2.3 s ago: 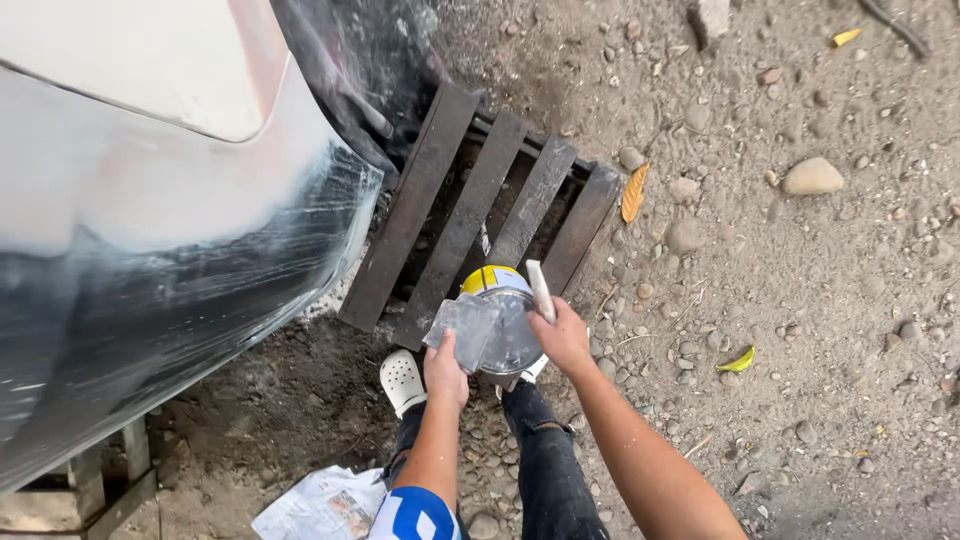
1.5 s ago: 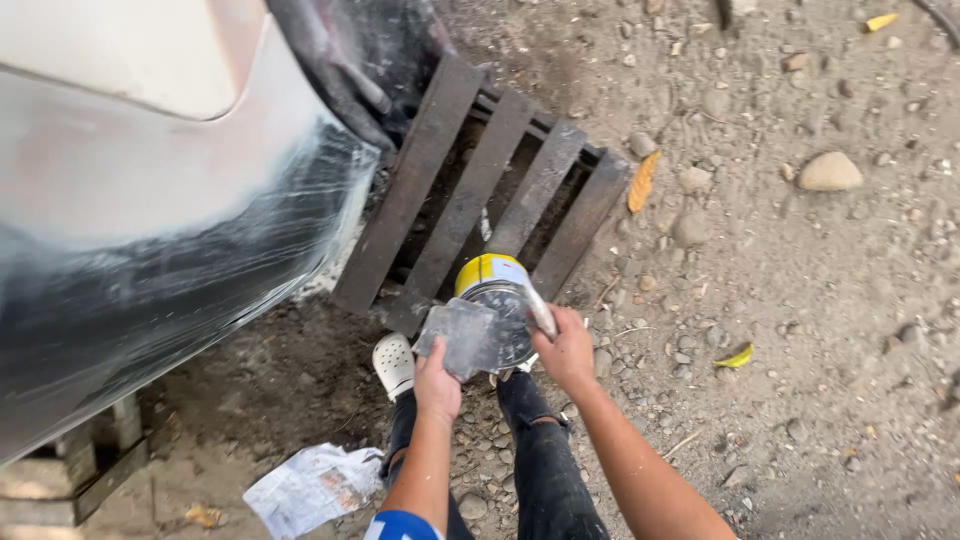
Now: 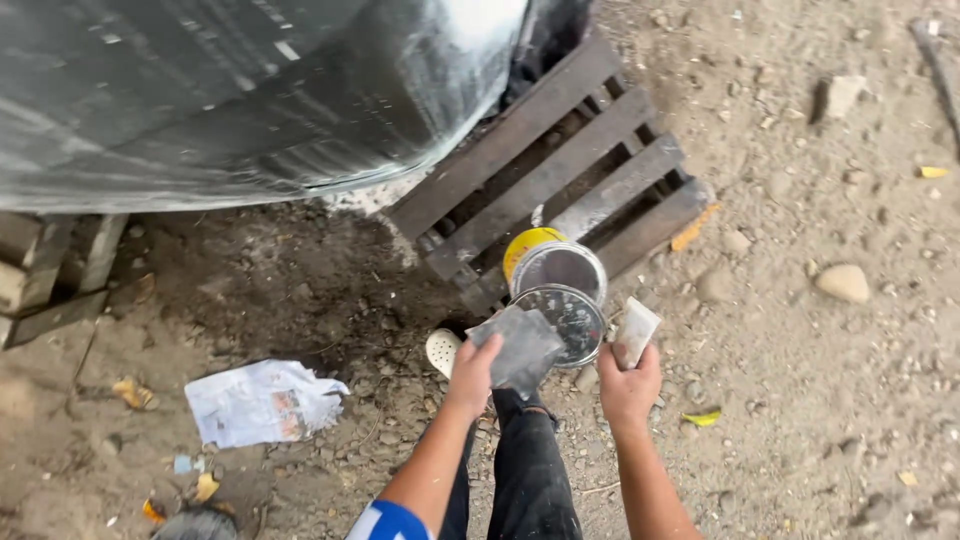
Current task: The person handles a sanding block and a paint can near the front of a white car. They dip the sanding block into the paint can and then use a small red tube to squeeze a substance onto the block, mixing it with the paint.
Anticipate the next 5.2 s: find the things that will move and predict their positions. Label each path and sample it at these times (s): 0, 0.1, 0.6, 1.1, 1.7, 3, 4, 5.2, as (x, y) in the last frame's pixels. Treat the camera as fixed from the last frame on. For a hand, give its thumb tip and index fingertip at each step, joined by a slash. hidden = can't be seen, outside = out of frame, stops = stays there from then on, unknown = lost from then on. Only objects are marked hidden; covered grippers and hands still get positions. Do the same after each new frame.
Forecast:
round metal paint can lid: (561, 326) (570, 331) (654, 269) (630, 255) (626, 263) stops
small whitish hardener tube: (634, 333) (647, 335) (713, 297) (657, 261) (631, 273) stops
gray metal putty spreader: (518, 348) (516, 349) (559, 332) (583, 345) (563, 376) (453, 511) (482, 493) outside
gray metal putty spreader: hidden hidden hidden hidden hidden outside outside (520, 474)
left hand: (496, 337)/(504, 324) (494, 336)/(506, 328) (540, 317)/(547, 314) (568, 331)/(573, 329) (543, 361)/(550, 353) (408, 514)/(423, 504) (457, 478)/(470, 465) outside
right hand: (606, 343)/(621, 342) (619, 346)/(630, 342) (680, 300)/(690, 301) (648, 269)/(667, 268) (612, 412)/(628, 400) (554, 509)/(540, 495) (530, 531)/(531, 521) (492, 436)/(491, 435)

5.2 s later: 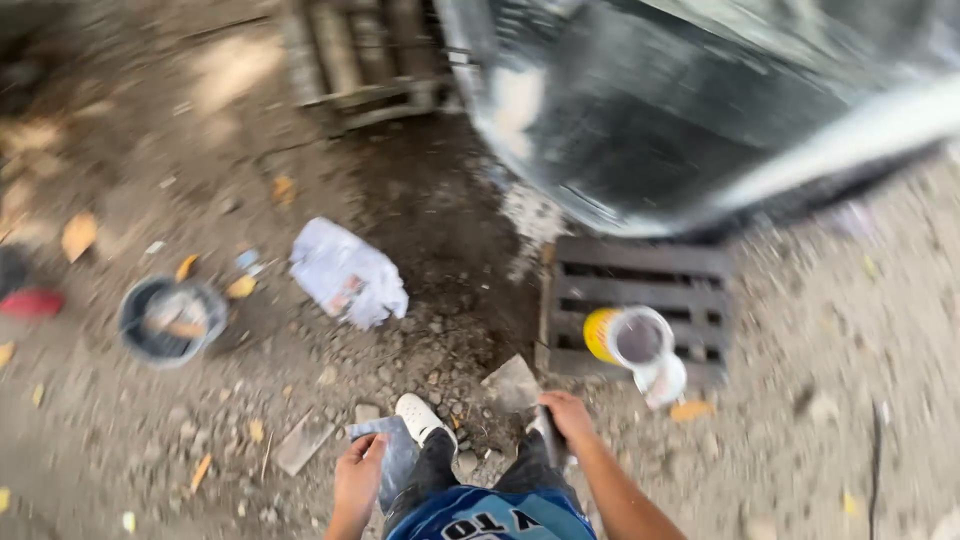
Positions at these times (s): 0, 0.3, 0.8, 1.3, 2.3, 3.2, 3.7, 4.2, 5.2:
gray metal putty spreader: (387, 456) (486, 442) (502, 449) (517, 457) (471, 378) (465, 403) (475, 403) (463, 457) (488, 407)
gray metal putty spreader: (547, 436) (650, 443) (703, 377) (680, 435) (484, 426) (485, 419) (495, 433) (494, 439) (479, 466)
translucent plastic spreader: (511, 384) (642, 397) (720, 352) (718, 373) stops
left hand: (383, 437)/(388, 441) (488, 427)/(487, 429) unknown
right hand: (546, 394)/(541, 396) (660, 418)/(652, 420) (727, 366)/(720, 369) (700, 408)/(686, 412) (479, 443)/(483, 404) (465, 449)/(466, 412) (486, 450)/(491, 415) (485, 449)/(487, 416) (473, 482)/(478, 435)

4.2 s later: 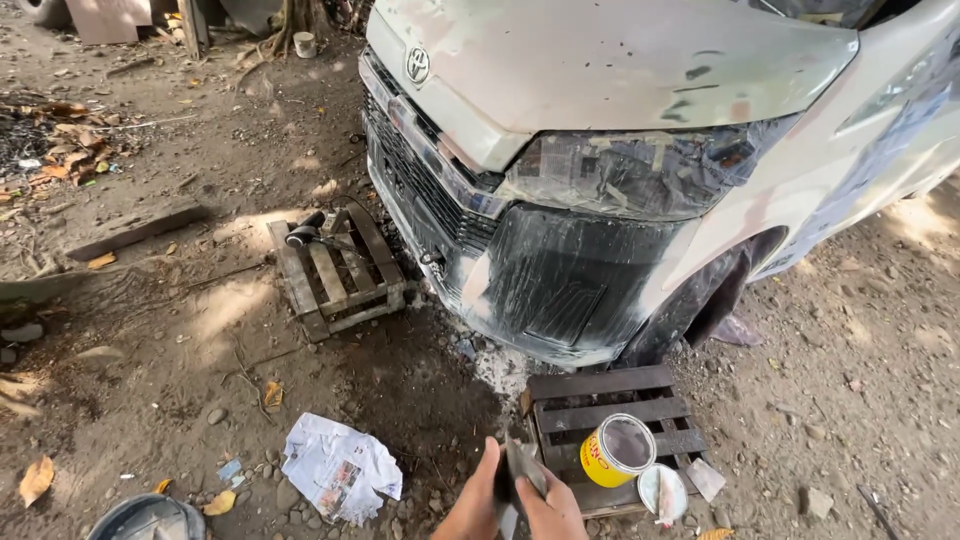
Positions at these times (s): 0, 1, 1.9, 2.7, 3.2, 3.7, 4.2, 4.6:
gray metal putty spreader: (502, 488) (517, 414) (524, 471) (508, 454) (508, 458) (509, 462) (490, 435) (498, 426)
gray metal putty spreader: (525, 469) (522, 451) (592, 386) (525, 467) (570, 449) (537, 448) (493, 489) (509, 486)
left hand: (495, 444)/(521, 446) (499, 415)/(520, 403) (521, 467)/(530, 450) (502, 435)/(500, 433) (495, 455)/(492, 453) (500, 467)/(506, 419) (490, 418)/(503, 403) (498, 426)/(509, 414)
right hand: (519, 477)/(514, 454) (521, 461)/(516, 431) (592, 390)/(614, 367) (530, 464)/(538, 458) (592, 446)/(574, 435) (528, 472)/(531, 455) (497, 499)/(503, 460) (509, 481)/(511, 458)

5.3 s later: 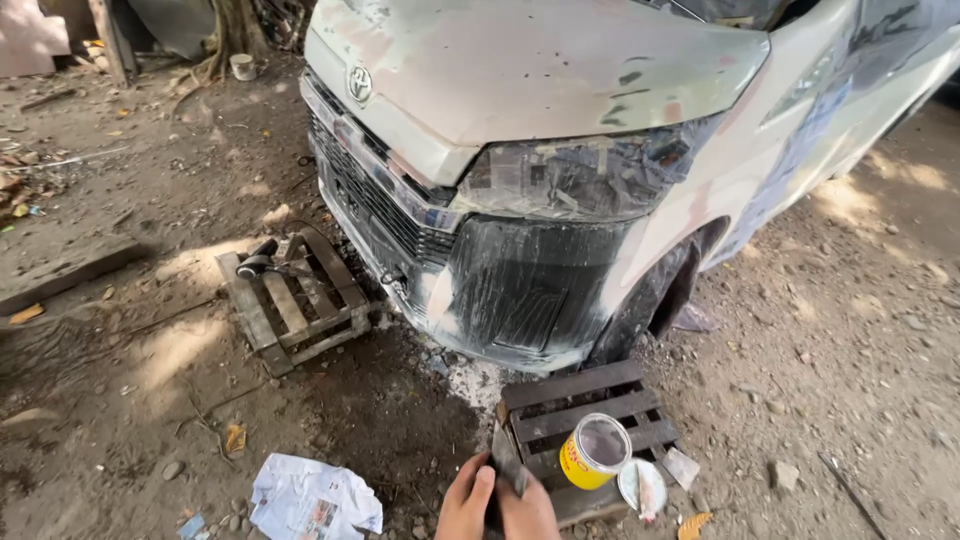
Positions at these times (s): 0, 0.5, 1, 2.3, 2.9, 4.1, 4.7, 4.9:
gray metal putty spreader: (494, 468) (497, 478) (492, 514) (468, 434) (473, 444) (486, 448) (479, 443) (467, 430)
gray metal putty spreader: (509, 457) (517, 450) (523, 458) (475, 490) (483, 488) (511, 442) (501, 430) (474, 479)
left hand: (481, 462)/(481, 454) (495, 478)/(495, 469) (476, 485)/(484, 486) (451, 426)/(471, 413) (451, 427)/(480, 425) (474, 428)/(482, 415) (451, 422)/(490, 412) (454, 430)/(480, 419)
right hand: (492, 488)/(485, 474) (514, 470)/(515, 460) (532, 499)/(524, 449) (474, 499)/(473, 453) (470, 509)/(471, 461) (510, 460)/(512, 410) (489, 454)/(486, 415) (479, 478)/(479, 437)

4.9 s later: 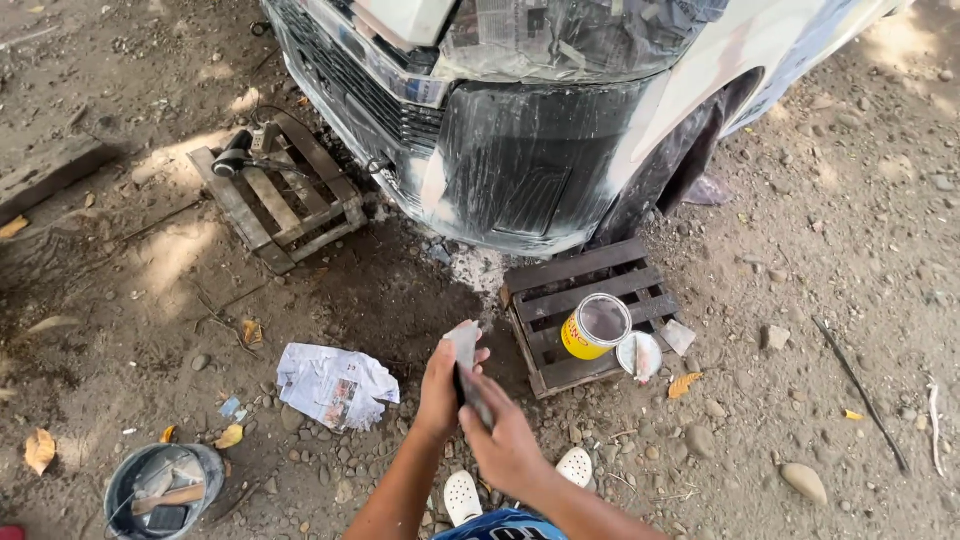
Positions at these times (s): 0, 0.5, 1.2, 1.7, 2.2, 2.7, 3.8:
gray metal putty spreader: (463, 345) (445, 355) hidden hidden hidden (205, 217) (225, 228)
gray metal putty spreader: (473, 396) (515, 432) (489, 410) (415, 322) (329, 232) (199, 191) hidden
left hand: (450, 347)/(477, 333) (454, 369)/(460, 341) (420, 372)/(422, 352) (379, 284)/(379, 270) (293, 256)/(297, 261) (221, 218)/(232, 221) (215, 231)/(219, 224)
right hand: (478, 395)/(477, 353) (521, 402)/(522, 352) (489, 387)/(489, 379) (414, 325)/(422, 318) (326, 218)/(337, 229) (214, 183)/(208, 167) (337, 225)/(340, 217)

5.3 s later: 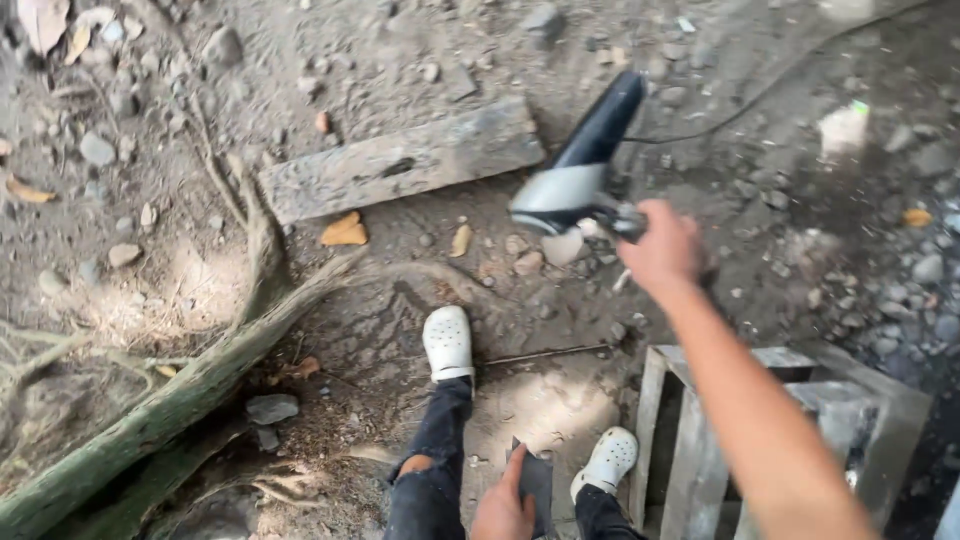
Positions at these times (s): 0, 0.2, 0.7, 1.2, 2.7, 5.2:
gray metal putty spreader: (533, 488) (534, 462) (547, 451) (517, 450) (566, 476) outside
black and silver hair dryer with power strip: (578, 165) (467, 129) (433, 121) (320, 51) (320, 51) hidden
light slatted wooden stool: (773, 450) (773, 450) (773, 450) (773, 450) outside outside
left hand: (529, 500)/(519, 440) (525, 480)/(510, 420) (540, 478)/(524, 420) (514, 466)/(519, 425) (568, 484)/(570, 462) outside
right hand: (624, 239)/(641, 208) (493, 198)/(514, 179) (425, 199)/(458, 174) (537, 303)/(559, 283) (814, 512)/(832, 491) unknown

